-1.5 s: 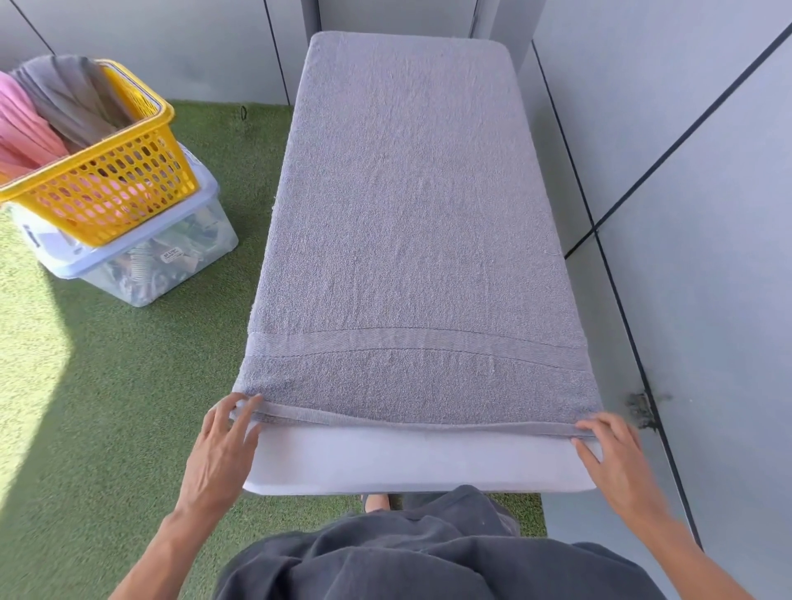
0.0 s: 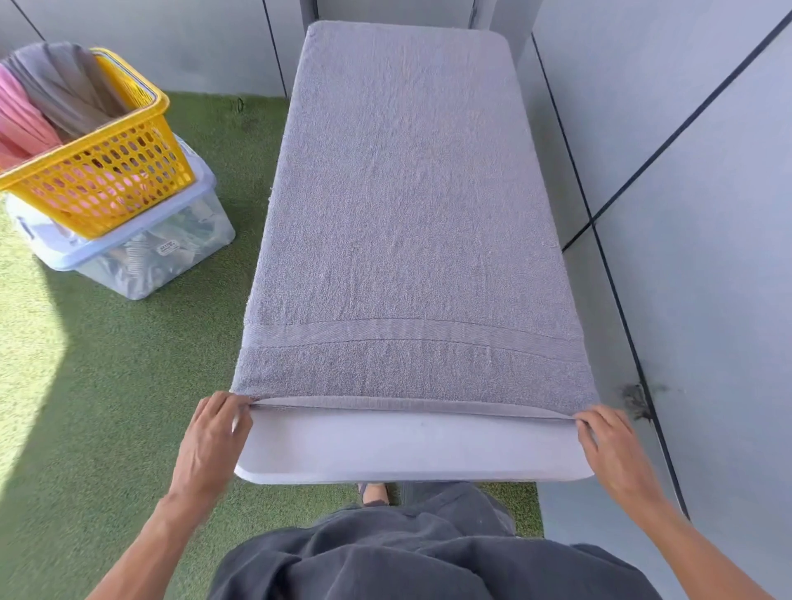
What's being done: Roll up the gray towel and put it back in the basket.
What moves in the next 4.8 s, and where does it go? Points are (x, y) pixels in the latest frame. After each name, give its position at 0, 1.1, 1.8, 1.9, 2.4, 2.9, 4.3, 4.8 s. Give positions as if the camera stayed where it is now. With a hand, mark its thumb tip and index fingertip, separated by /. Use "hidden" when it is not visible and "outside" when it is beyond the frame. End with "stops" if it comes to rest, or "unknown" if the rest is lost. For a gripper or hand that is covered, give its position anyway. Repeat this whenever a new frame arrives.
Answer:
left hand: (243, 419)/(247, 408) (250, 429)/(253, 405) (235, 414)/(244, 394) (236, 403)/(242, 384) (235, 427)/(251, 394) (243, 404)/(253, 392) (248, 397)/(258, 384) (254, 390)/(263, 380)
right hand: (587, 428)/(582, 422) (574, 440)/(573, 420) (587, 425)/(579, 416) (580, 415)/(581, 406) (572, 438)/(578, 413) (587, 413)/(578, 407) (576, 403)/(575, 396) (576, 400)/(570, 395)

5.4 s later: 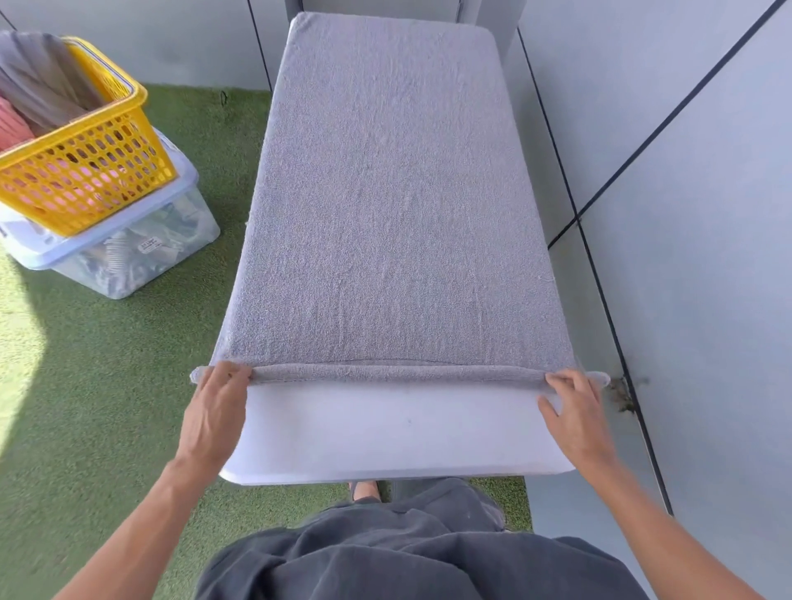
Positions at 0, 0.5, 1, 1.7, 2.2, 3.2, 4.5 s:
left hand: (234, 390)/(243, 383) (234, 383)/(248, 376) (241, 391)/(249, 373) (244, 360)/(246, 359) (244, 366)/(253, 359) (243, 365)/(255, 357) (255, 356)/(258, 353)
right hand: (545, 404)/(552, 386) (552, 390)/(545, 383) (536, 397)/(547, 373) (545, 363)/(546, 362) (546, 375)/(547, 366) (547, 384)/(545, 375) (541, 369)/(540, 364)

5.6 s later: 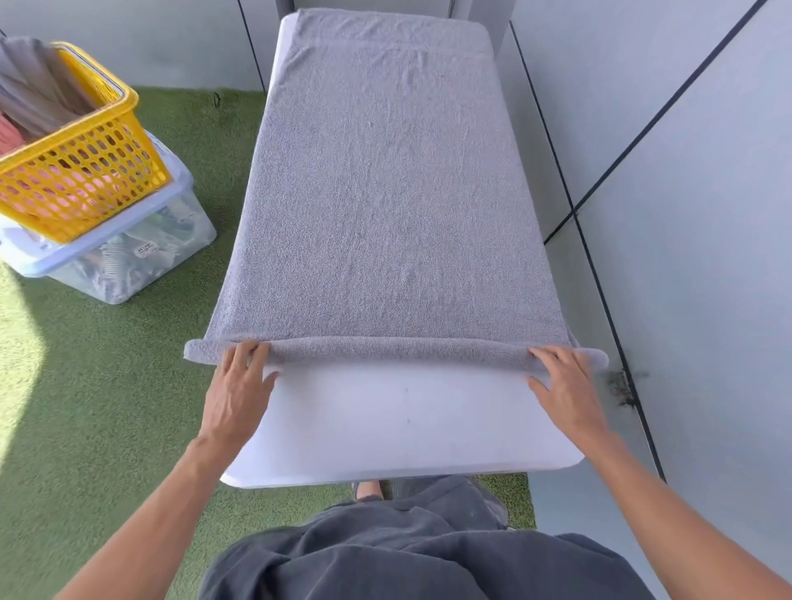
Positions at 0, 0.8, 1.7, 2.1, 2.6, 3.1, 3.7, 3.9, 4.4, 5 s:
left hand: (266, 378)/(262, 354) (260, 366)/(260, 355) (273, 370)/(269, 354) (267, 356)/(272, 343) (284, 364)/(282, 341) (268, 342)/(277, 325) (280, 345)/(283, 342) (283, 336)/(283, 317) (280, 348)/(281, 332) (287, 360)/(285, 328)
right hand: (531, 384)/(534, 355) (527, 379)/(534, 363) (522, 386)/(533, 362) (538, 374)/(537, 369) (521, 375)/(527, 346) (529, 357)/(528, 340) (527, 365)/(528, 361) (526, 344)/(522, 336) (521, 351)/(517, 336) (504, 368)/(514, 340)

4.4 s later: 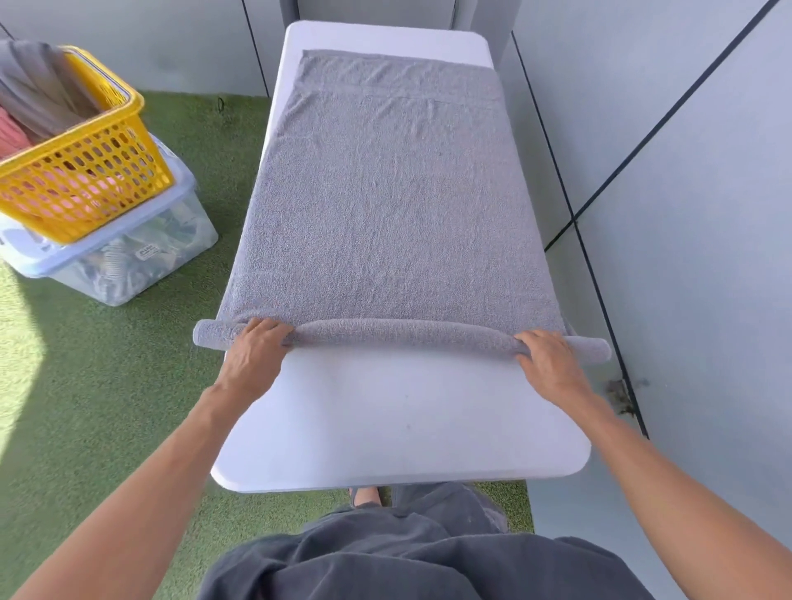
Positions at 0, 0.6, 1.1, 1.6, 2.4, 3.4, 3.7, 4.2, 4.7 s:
gray towel: (396, 215) (398, 219) (397, 226) (398, 229) (399, 229) (393, 251) (393, 251) (391, 197) (369, 190)
left hand: (281, 352)/(283, 336) (288, 364)/(286, 332) (271, 338)/(285, 322) (283, 344)/(292, 326) (298, 350)/(292, 325) (357, 171)/(341, 158) (347, 123)/(336, 107) (332, 100)/(321, 83) (292, 96)/(278, 83)
right hand: (521, 358)/(518, 343) (505, 374)/(515, 347) (522, 349)/(520, 337) (511, 356)/(512, 348) (495, 362)/(504, 344) (387, 170)/(397, 155) (374, 126)/(383, 110) (361, 92)/(376, 77) (316, 86)/(330, 70)

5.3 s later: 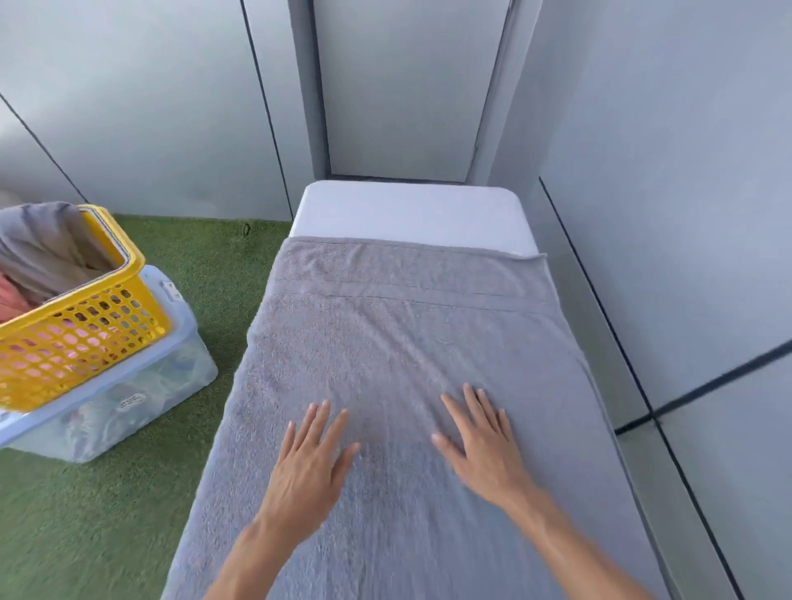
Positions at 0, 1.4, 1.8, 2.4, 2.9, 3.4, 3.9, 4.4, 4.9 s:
gray towel: (415, 433) outside outside outside outside (421, 570) (418, 578) outside outside
left hand: (352, 449)/(346, 405) outside outside outside outside outside outside outside outside
right hand: (441, 435)/(448, 393) outside outside outside outside outside outside outside outside

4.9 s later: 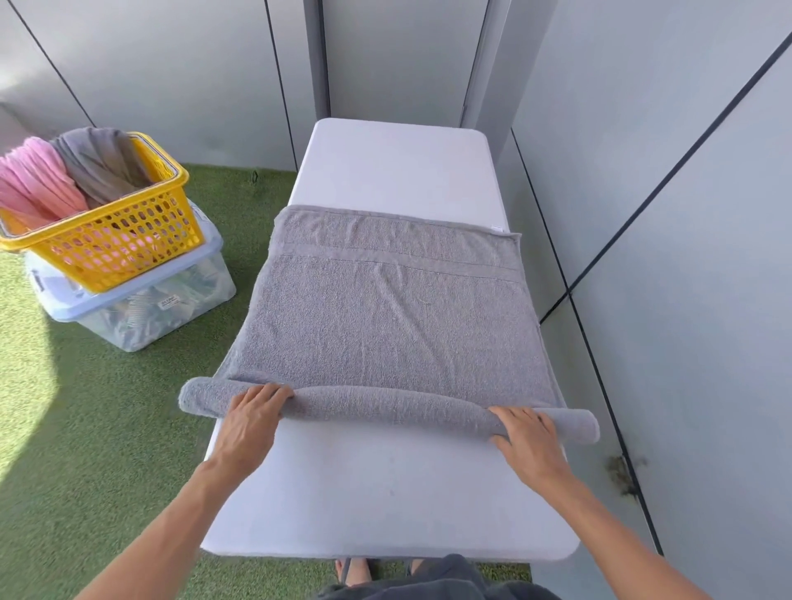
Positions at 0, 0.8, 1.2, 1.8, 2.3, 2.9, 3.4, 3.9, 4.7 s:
gray towel: (392, 329) (392, 343) (392, 336) (392, 344) (391, 349) (390, 355) (391, 375) (390, 383) (391, 384)
left hand: (275, 420)/(289, 396) (278, 420)/(288, 400) (287, 435)/(290, 390) (294, 428)/(296, 385) (294, 408)/(297, 379) (299, 403)/(301, 368) (293, 391)/(304, 372) (294, 403)/(304, 376) (299, 407)/(303, 365)
right hand: (493, 435)/(490, 409) (499, 441)/(490, 417) (490, 433)/(487, 397) (483, 434)/(482, 394) (482, 426)/(485, 393) (477, 421)/(483, 384) (488, 418)/(487, 391) (486, 424)/(482, 400) (483, 420)/(483, 382)

